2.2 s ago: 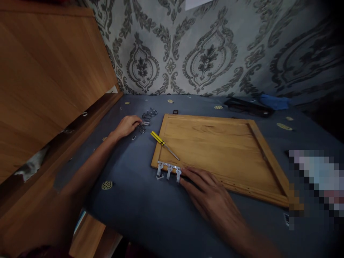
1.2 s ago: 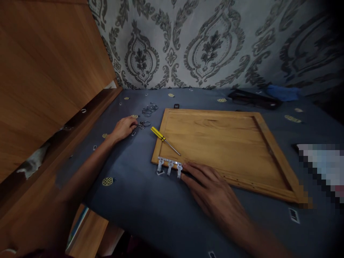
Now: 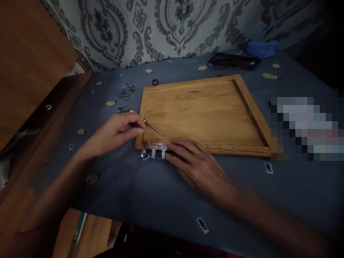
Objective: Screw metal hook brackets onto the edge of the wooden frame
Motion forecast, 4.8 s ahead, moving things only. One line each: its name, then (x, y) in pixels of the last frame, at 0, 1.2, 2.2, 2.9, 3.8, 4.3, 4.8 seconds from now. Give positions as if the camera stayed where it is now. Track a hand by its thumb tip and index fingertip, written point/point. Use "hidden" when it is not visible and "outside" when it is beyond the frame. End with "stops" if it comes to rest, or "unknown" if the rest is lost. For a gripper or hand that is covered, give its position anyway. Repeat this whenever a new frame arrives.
yellow and black screwdriver: (147, 123) (147, 123) (147, 123) (147, 123) (147, 123) (143, 119) (195, 111)
small metal screw: (146, 130) (166, 143) (164, 145) stops
left hand: (142, 128)/(142, 131) (164, 141)/(161, 144) (158, 142)/(157, 138) (168, 163)/(161, 145) stops
right hand: (173, 158)/(164, 156) (172, 159)/(163, 155) (172, 158)/(162, 154) (172, 158)/(164, 154) (177, 138)/(165, 134) (141, 121)/(137, 116) (186, 104)/(194, 112)

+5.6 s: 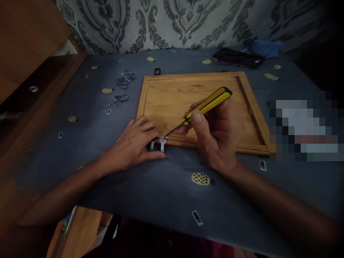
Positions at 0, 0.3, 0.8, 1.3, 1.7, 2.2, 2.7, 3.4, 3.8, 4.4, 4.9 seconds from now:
yellow and black screwdriver: (195, 114) (193, 115) (170, 111) (171, 111) (167, 113) (169, 113) (178, 104) (173, 111) (164, 113) stops
right hand: (189, 111)/(194, 115) (185, 114)/(189, 116) (152, 115)/(167, 110) (151, 122)/(167, 115) (156, 122)/(169, 120) (154, 122)/(166, 118) (162, 108)/(181, 106) (156, 117)/(176, 113) (150, 121)/(158, 119) (154, 117)/(164, 118) (150, 120)/(163, 116)

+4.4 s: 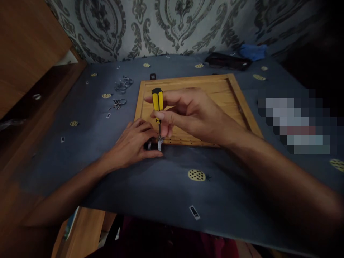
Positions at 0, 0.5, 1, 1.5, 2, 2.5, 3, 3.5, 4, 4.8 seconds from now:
yellow and black screwdriver: (159, 113) (159, 113) (169, 101) (163, 110) (156, 114) (152, 113) (154, 114) (165, 104) (162, 111) (160, 115)
right hand: (150, 118)/(158, 119) (145, 120)/(157, 117) (144, 107)/(176, 105) (144, 114)/(161, 111) (146, 121)/(156, 120) (140, 120)/(153, 117) (136, 121)/(159, 117) (143, 109)/(171, 104) (146, 112)/(163, 108) (147, 123)/(158, 116)

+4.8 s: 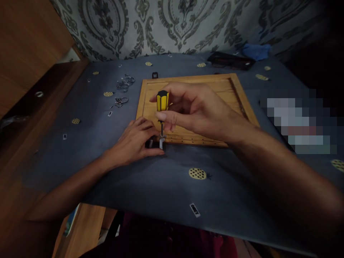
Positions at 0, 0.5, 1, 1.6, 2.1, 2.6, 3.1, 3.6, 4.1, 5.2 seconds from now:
yellow and black screwdriver: (162, 113) (161, 113) (170, 102) (165, 109) (165, 111) (167, 110) (169, 108) (167, 110) (166, 115) (173, 105)
right hand: (149, 120)/(160, 114) (148, 121)/(161, 115) (146, 105)/(180, 102) (144, 112)/(175, 109) (146, 113)/(172, 109) (147, 110)/(175, 106) (151, 109)/(176, 105) (151, 112)/(171, 110) (153, 122)/(169, 121) (149, 103)/(178, 102)

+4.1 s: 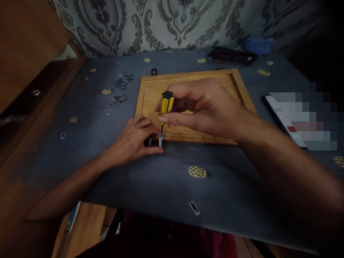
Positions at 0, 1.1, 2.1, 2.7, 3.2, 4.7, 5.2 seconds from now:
yellow and black screwdriver: (164, 112) (171, 101) (166, 109) (163, 111) (161, 112) (165, 111) (166, 110)
right hand: (152, 119)/(168, 119) (147, 99)/(177, 99) (145, 112)/(168, 110) (148, 112)/(167, 113) (142, 117)/(169, 115) (152, 116)/(168, 115) (141, 110)/(179, 108)

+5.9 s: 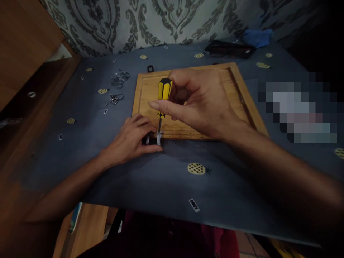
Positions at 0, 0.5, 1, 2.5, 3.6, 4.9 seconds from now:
left hand: (164, 149)/(156, 135) (164, 150)/(156, 135) (163, 149)/(157, 134) (160, 157)/(156, 128) (155, 151)/(151, 134) (163, 149)/(158, 134)
right hand: (137, 106)/(172, 104) (148, 109)/(159, 106) (149, 106)/(160, 106) (145, 100)/(163, 102) (149, 98)/(166, 103) (147, 94)/(169, 102)

